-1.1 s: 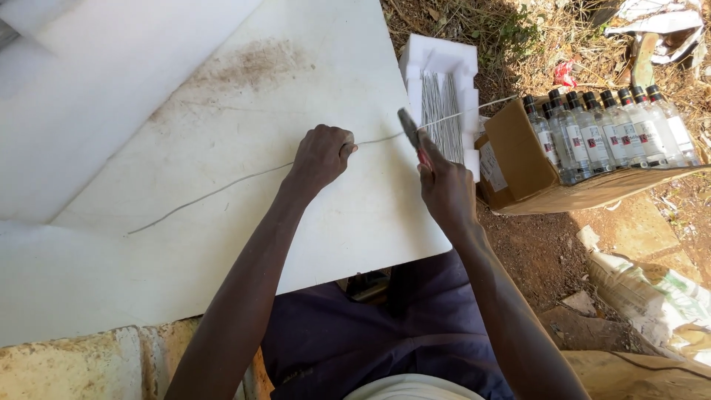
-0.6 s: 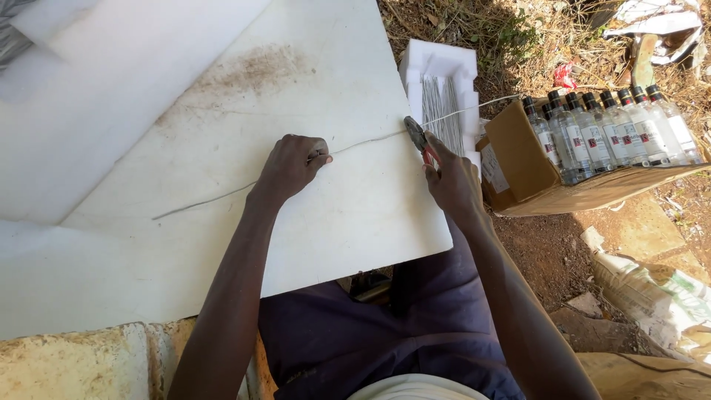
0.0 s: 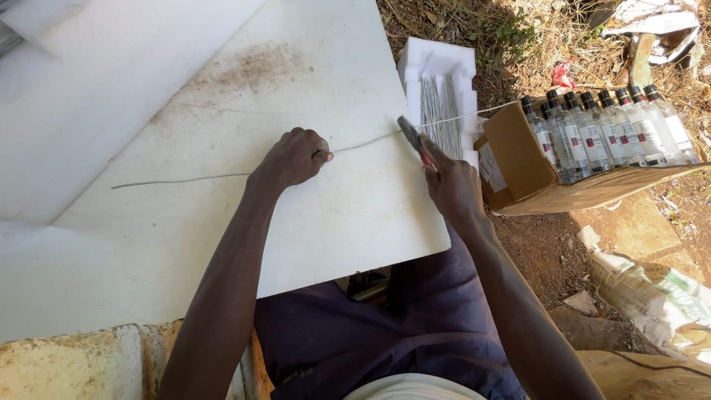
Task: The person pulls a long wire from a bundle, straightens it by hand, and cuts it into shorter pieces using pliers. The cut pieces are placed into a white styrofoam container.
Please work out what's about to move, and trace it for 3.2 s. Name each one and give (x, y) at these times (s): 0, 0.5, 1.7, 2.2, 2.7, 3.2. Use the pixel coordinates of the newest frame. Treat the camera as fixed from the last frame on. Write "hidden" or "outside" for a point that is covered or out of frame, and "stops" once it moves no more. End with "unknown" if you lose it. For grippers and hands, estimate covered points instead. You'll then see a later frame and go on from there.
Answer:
long thin metal wire: (322, 154) (326, 152) (343, 148) (346, 149) (344, 149) (340, 149)
red-handled pliers: (420, 148) (419, 141) (421, 144) (425, 132) (418, 149) (418, 150)

